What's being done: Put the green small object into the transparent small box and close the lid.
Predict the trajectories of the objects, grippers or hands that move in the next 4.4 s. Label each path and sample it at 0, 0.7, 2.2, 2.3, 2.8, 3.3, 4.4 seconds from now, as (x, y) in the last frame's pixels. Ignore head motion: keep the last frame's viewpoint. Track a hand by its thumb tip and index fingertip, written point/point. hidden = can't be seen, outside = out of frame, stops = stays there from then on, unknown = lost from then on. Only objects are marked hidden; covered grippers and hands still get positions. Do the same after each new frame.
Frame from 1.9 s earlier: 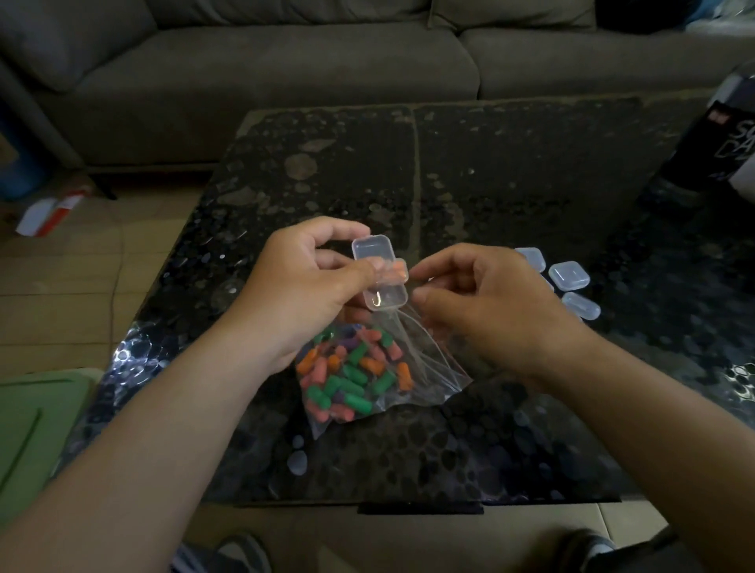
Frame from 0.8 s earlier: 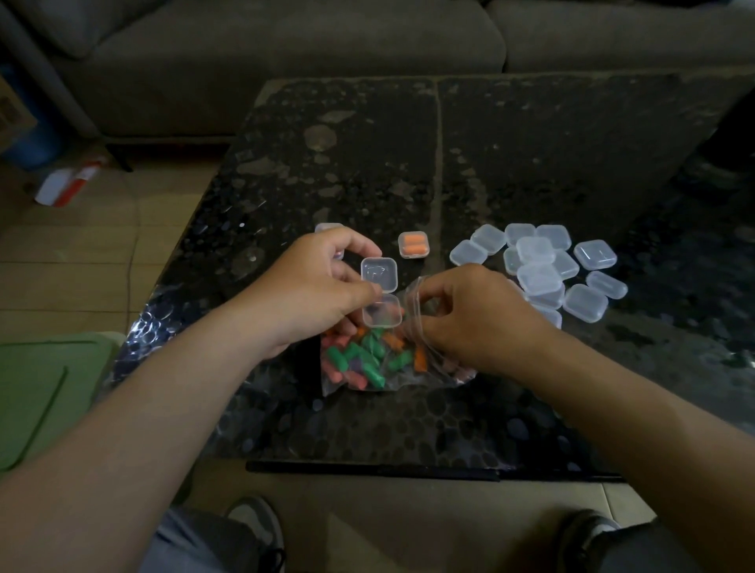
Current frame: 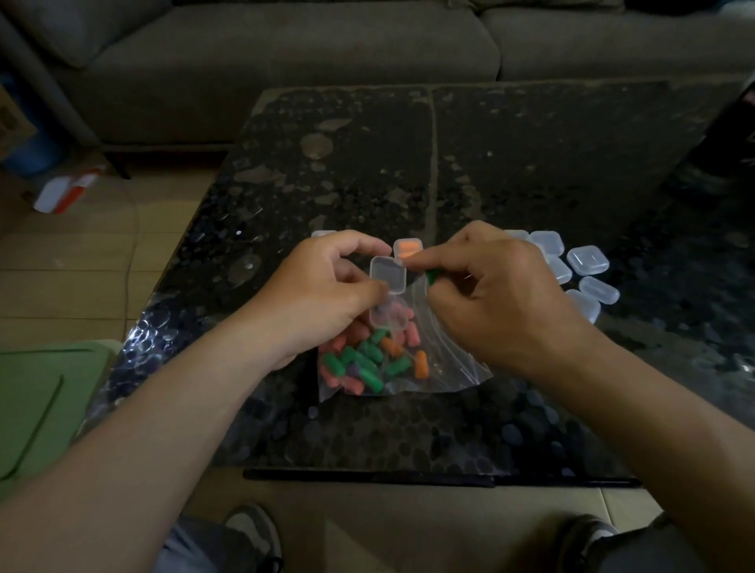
small clear hinged box: (388, 293) (401, 281) (366, 295) (367, 296) (367, 296) (365, 294) (390, 274)
green foam earplug: (433, 276) hidden (371, 305) (372, 305) (372, 306) (371, 306) (395, 288)
green foam earplug: hidden hidden hidden hidden hidden (391, 333) (401, 294)
clear zip bag of colorful earplugs: (395, 352) (395, 352) (372, 355) (372, 355) (370, 355) (376, 349) (398, 349)
left hand: (388, 285)/(399, 255) (412, 292)/(410, 246) (372, 302)/(374, 274) (373, 302)/(375, 275) (376, 301)/(377, 275) (373, 300)/(373, 272) (398, 285)/(395, 265)
right hand: (436, 277)/(403, 252) (412, 292)/(392, 247) (386, 326)/(386, 339) (381, 327)/(390, 339) (374, 329)/(385, 327) (397, 327)/(398, 325) (411, 296)/(401, 274)

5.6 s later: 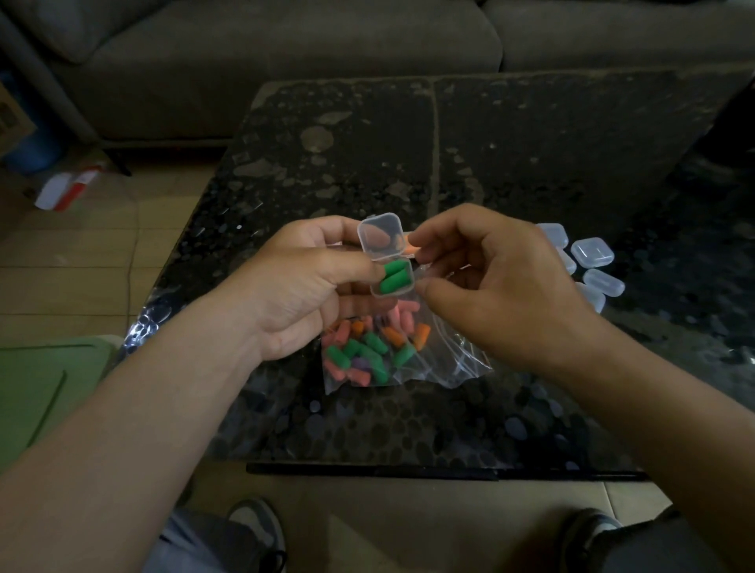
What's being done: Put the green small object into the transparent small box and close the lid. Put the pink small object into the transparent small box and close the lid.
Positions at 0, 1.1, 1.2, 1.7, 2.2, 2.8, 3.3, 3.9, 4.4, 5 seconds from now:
small clear hinged box: (387, 255) (410, 246) (410, 247) (414, 249) (412, 254) (417, 202) (413, 228) stops
green foam earplug: (394, 268) (410, 245) (410, 245) (413, 247) (412, 251) (417, 200) (414, 226) stops
green foam earplug: (395, 282) (411, 250) (411, 250) (415, 252) (413, 256) (418, 206) (414, 232) stops
left hand: (397, 269)/(395, 243) (407, 258)/(423, 231) (407, 260)/(418, 229) (408, 258)/(417, 225) (409, 262)/(419, 236) (402, 258)/(404, 194) (412, 272)/(413, 225) (407, 282)/(415, 227) (453, 264)/(452, 245) (528, 284)/(533, 258)
right hand: (416, 285)/(408, 245) (430, 254)/(414, 232) (431, 253)/(416, 233) (427, 260)/(417, 241) (427, 260)/(419, 246) (433, 244)/(431, 197) (430, 280)/(411, 233) (426, 283)/(407, 231) (512, 247)/(490, 230) (579, 273)/(563, 257)

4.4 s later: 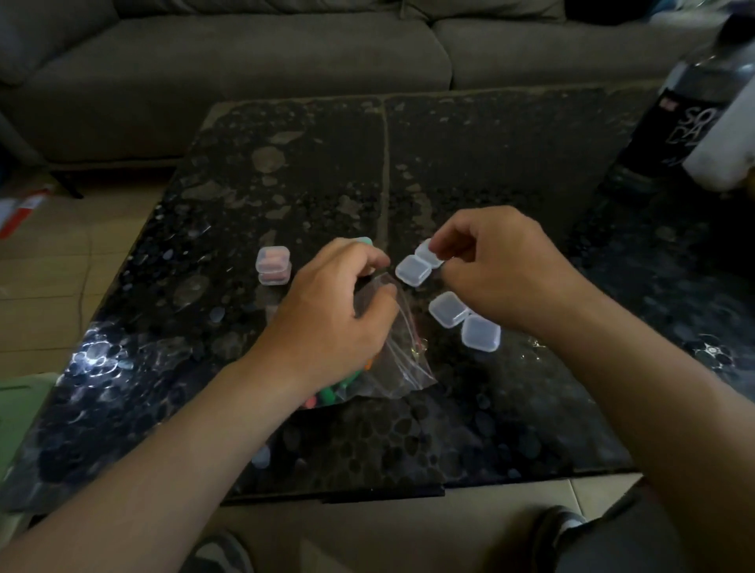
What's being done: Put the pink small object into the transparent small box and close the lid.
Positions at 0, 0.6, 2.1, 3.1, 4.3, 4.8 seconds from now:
small clear hinged box: (481, 288) (481, 288) (384, 267) (356, 266) (326, 294) (325, 294)
clear zip bag of colorful earplugs: (380, 364) (380, 364) (380, 364) (380, 364) (342, 356) (341, 355)
left hand: (394, 282)/(393, 263) (470, 297)/(475, 271) (384, 272)/(391, 255) (351, 259)/(354, 219) (318, 303)/(337, 257) (333, 300)/(337, 253)
right hand: (451, 262)/(429, 247) (516, 283)/(500, 269) (383, 272)/(379, 262) (362, 310)/(356, 262) (358, 319)/(355, 320) (359, 313)/(360, 318)

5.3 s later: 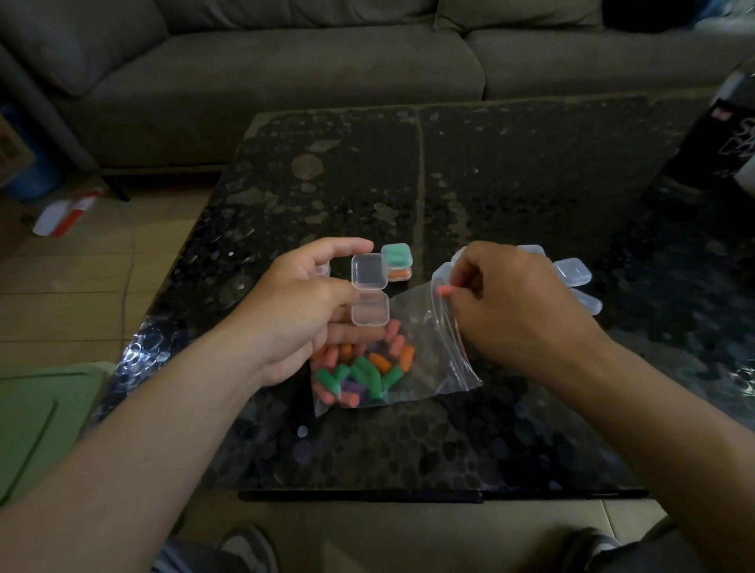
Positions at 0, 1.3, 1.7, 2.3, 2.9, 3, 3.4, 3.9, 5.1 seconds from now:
small clear hinged box: (370, 289) (361, 290) (360, 303) (362, 308) (361, 304) (364, 301) (379, 298) (380, 295) (406, 276)
pink foam earplug: (445, 291) (366, 300) (365, 313) (366, 317) (364, 313) (370, 309) (385, 306) hidden (406, 278)
pink foam earplug: hidden hidden hidden hidden (433, 297) (438, 280) (393, 311) (383, 321) (408, 283)
left hand: (375, 296)/(379, 249) (376, 303)/(371, 251) (373, 312)/(372, 265) (376, 315)/(377, 269) (374, 311)/(373, 265) (378, 308)/(375, 262) (399, 310)/(390, 258) (399, 307)/(395, 255) (394, 288)/(398, 238)
right hand: (443, 282)/(450, 286) (448, 298)/(437, 298) (392, 334)/(402, 342) (384, 335)/(392, 337) (430, 290)/(429, 287) (433, 279)/(424, 274) (398, 314)/(386, 286) (389, 320)/(378, 287) (408, 287)/(402, 258)

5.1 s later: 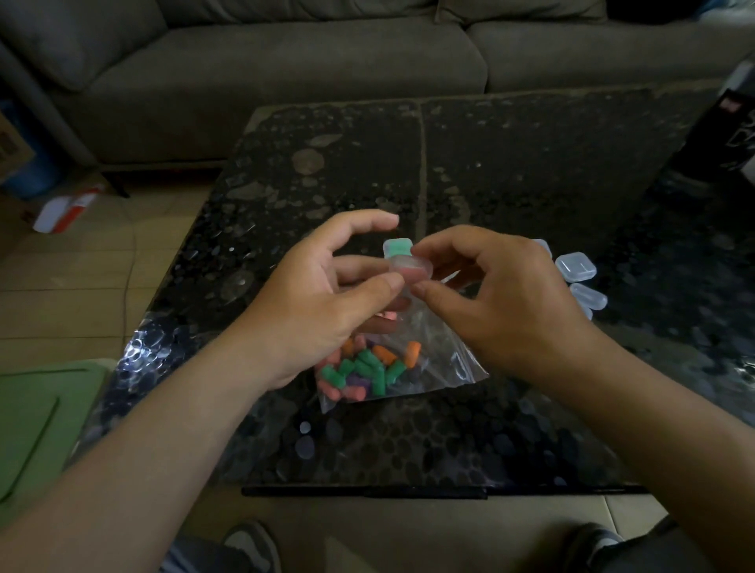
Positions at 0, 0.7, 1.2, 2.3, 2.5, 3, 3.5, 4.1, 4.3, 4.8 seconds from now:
small clear hinged box: (409, 271) (405, 280) (414, 262) (311, 237) (312, 238) stops
small clear hinged box: (532, 336) (532, 336) (532, 336) (532, 336) (532, 336) (532, 336) (532, 336) (532, 336) (532, 336) (517, 335)
pink foam earplug: (409, 273) (405, 280) (414, 258) (312, 235) stops
pink foam earplug: (412, 278) (406, 285) (414, 263) (312, 240) (314, 241) (313, 244) stops
left hand: (398, 283)/(402, 232) (404, 286)/(409, 271) (385, 283)/(390, 246) (294, 289)/(304, 253) (298, 289)/(303, 259) (297, 289)/(303, 260) (285, 285)/(289, 258) (341, 290)/(347, 275) (398, 302)/(395, 287) (462, 327)/(465, 310)
right hand: (412, 281)/(405, 253) (408, 289)/(401, 270) (417, 263)/(417, 248) (328, 314)/(291, 250) (329, 313)/(291, 247) (327, 315)/(293, 259) (333, 310)/(304, 252) (407, 270)/(392, 256) (485, 266)/(474, 257) (516, 334)/(519, 318)

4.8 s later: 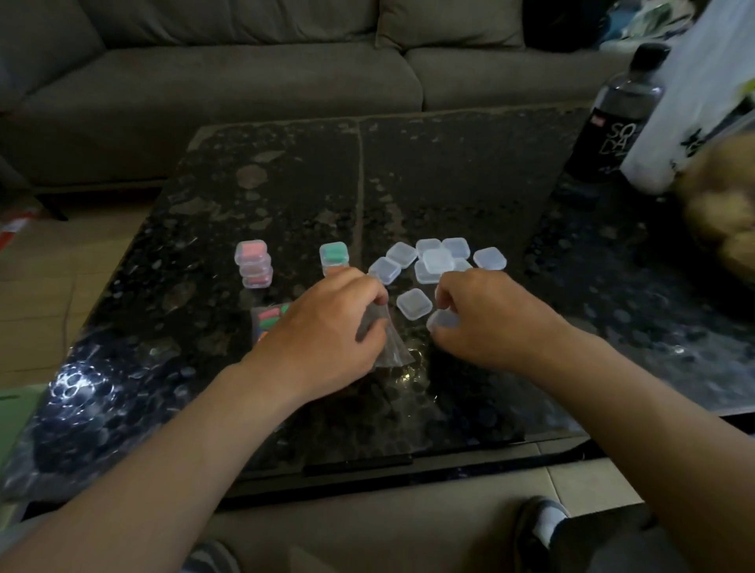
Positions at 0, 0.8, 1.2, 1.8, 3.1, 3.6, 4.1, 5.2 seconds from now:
small clear hinged box: (441, 321) (383, 278) (352, 271) (328, 268) (297, 306) (299, 306) (301, 306) (305, 295)
clear zip bag of colorful earplugs: (375, 343) (375, 343) (375, 343) (375, 343) (315, 346) (312, 347) (312, 349) (329, 345)
left hand: (387, 315)/(389, 300) (381, 274)/(377, 272) (353, 282)/(352, 268) (307, 243)/(318, 243) (290, 306)/(295, 294) (291, 308)/(295, 298) (294, 309)/(298, 297) (300, 295)/(305, 284)
right hand: (436, 318)/(440, 305) (369, 297)/(376, 260) (352, 270)/(348, 250) (339, 298)/(329, 247) (354, 312)/(343, 317) (326, 310)/(318, 312) (317, 315)/(324, 307) (354, 260)/(357, 256)

